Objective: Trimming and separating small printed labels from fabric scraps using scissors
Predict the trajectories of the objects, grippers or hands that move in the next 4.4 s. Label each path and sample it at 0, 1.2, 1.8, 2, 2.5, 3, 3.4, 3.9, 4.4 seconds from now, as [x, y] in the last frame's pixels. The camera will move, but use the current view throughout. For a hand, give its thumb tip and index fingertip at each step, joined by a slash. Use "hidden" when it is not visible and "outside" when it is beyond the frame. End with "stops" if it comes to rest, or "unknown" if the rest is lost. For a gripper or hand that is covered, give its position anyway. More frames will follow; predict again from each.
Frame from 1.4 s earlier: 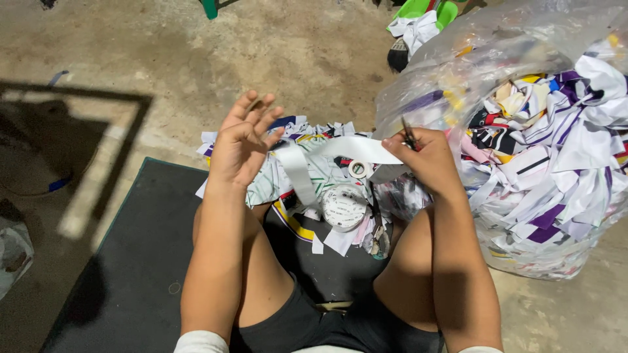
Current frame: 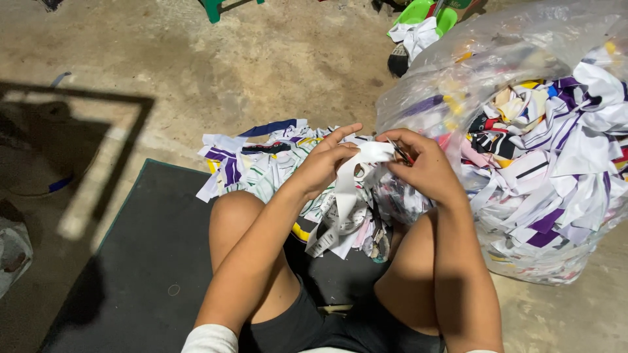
red-handled thread snips: [401, 152] [392, 152] [437, 122] [417, 141] [416, 139] [402, 143] [391, 169] [417, 157] [415, 168]
white printed label ribbon: [359, 162] [363, 173] [350, 143] [342, 150] [357, 150] [363, 149] [336, 132] [307, 123] [340, 127]
left hand: [355, 151]/[361, 126] [366, 168]/[374, 161] [345, 141]/[359, 115] [345, 133]/[351, 107] [359, 141]/[353, 93] [362, 136]/[365, 96] [311, 99]/[297, 64] [257, 99]/[234, 78] [329, 111]/[319, 72]
right hand: [386, 165]/[378, 134] [379, 163]/[381, 163] [412, 126]/[416, 120] [392, 145]/[391, 117] [386, 145]/[384, 117] [374, 150]/[370, 142] [368, 179]/[361, 182] [398, 169]/[396, 164] [385, 179]/[380, 158]

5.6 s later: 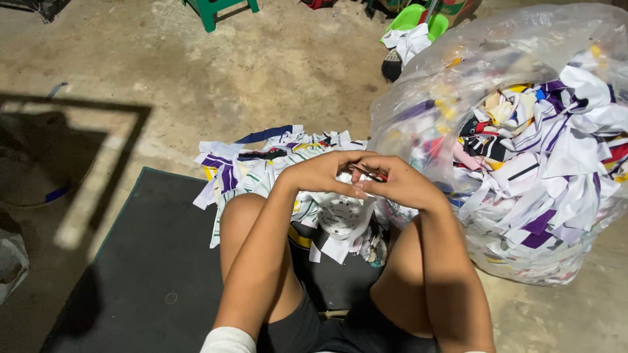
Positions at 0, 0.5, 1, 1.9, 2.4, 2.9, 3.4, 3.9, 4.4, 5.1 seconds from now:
red-handled thread snips: [369, 174] [436, 148] [387, 155] [512, 143] [496, 141] [402, 173] [490, 148] [541, 171] [419, 158] [527, 168]
white printed label ribbon: [345, 186] [373, 163] [349, 147] [383, 126] [395, 140] [371, 149] [403, 133] [404, 133] [406, 133] [390, 114]
left hand: [364, 195]/[376, 154] [339, 171]/[348, 140] [354, 130]/[359, 98] [281, 130]/[288, 125] [289, 137]/[279, 119] [369, 166]/[374, 131] [352, 155]/[354, 124] [273, 115]/[271, 98] [391, 168]/[388, 127] [240, 101]/[257, 75]
right hand: [357, 188]/[357, 181] [412, 150]/[418, 137] [361, 162]/[363, 124] [482, 126]/[486, 108] [461, 130]/[470, 110] [368, 171]/[362, 151] [449, 142]/[450, 117] [548, 141]/[560, 130] [400, 160]/[403, 124] [535, 139]/[533, 138]

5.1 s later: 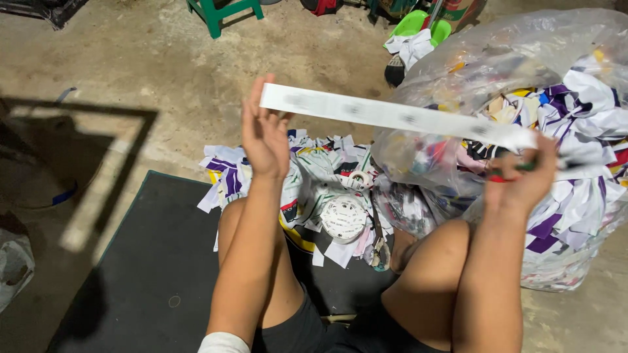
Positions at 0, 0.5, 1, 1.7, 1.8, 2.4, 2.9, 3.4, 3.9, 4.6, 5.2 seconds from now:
red-handled thread snips: [530, 169] [452, 157] [420, 153] [436, 151] [416, 156] [413, 147] [400, 152] [528, 160] [552, 169] [420, 153] [459, 146]
white printed label ribbon: [392, 116] [374, 160] [378, 120] [383, 144] [383, 147] [363, 183] [354, 162] [409, 144] [413, 143] [378, 143] [394, 131]
left hand: [244, 103]/[261, 78] [345, 143]/[356, 103] [334, 131]/[341, 97] [351, 149]/[337, 129] [366, 159]/[354, 129] [348, 138]/[336, 110] [358, 146]/[346, 111] [311, 167]/[313, 140] [300, 105]/[301, 95] [370, 164]/[370, 153] [362, 157]/[355, 124]
right hand: [538, 140]/[536, 139] [432, 149]/[444, 138] [416, 146]/[413, 126] [433, 145]/[428, 127] [409, 155]/[403, 132] [396, 149]/[411, 120] [378, 160]/[369, 128] [529, 134]/[522, 105] [534, 148]/[563, 115] [391, 157]/[393, 118] [428, 142]/[424, 110]

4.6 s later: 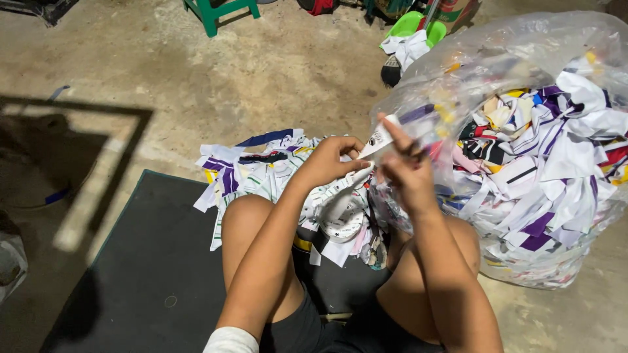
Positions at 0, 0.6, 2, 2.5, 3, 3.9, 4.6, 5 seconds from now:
red-handled thread snips: [416, 155] [455, 148] [420, 139] [405, 157] [391, 166] stops
white printed label ribbon: [375, 144] [391, 133] [351, 162] [350, 152] [368, 159] [370, 163] stops
left hand: [367, 166]/[367, 155] [359, 159]/[352, 125] [357, 159]/[364, 138] [358, 156]/[359, 128] [375, 168]/[377, 141] stops
right hand: [388, 158]/[390, 120] [425, 143]/[420, 112] [404, 147]/[407, 137] [405, 161]/[400, 153] [407, 157]/[388, 166] [402, 159]/[388, 168] stops

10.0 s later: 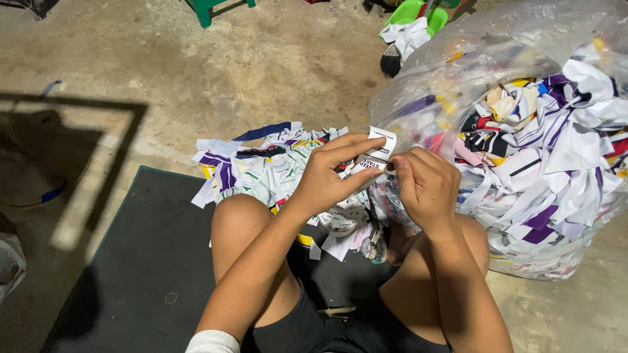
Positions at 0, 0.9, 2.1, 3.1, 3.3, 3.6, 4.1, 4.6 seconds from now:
red-handled thread snips: [388, 164] [388, 164] [425, 152] [382, 176] [358, 195] [360, 209] [382, 169] [384, 171]
white printed label ribbon: [370, 164] [370, 165] [363, 166] [333, 155] [343, 157] [353, 181] [353, 181] [356, 195]
left hand: [382, 171]/[384, 141] [382, 172]/[385, 141] [376, 170]/[375, 131] [348, 142]/[342, 123] [355, 148]/[353, 128] [363, 165]/[369, 146] [365, 174]/[377, 139] [369, 187]/[380, 143]
right hand: [399, 155]/[390, 167] [398, 154]/[393, 169] [410, 156]/[405, 149] [368, 182]/[372, 175] [363, 203]/[362, 193] [359, 213]/[353, 209] [372, 178]/[371, 156] [376, 181]/[375, 177]

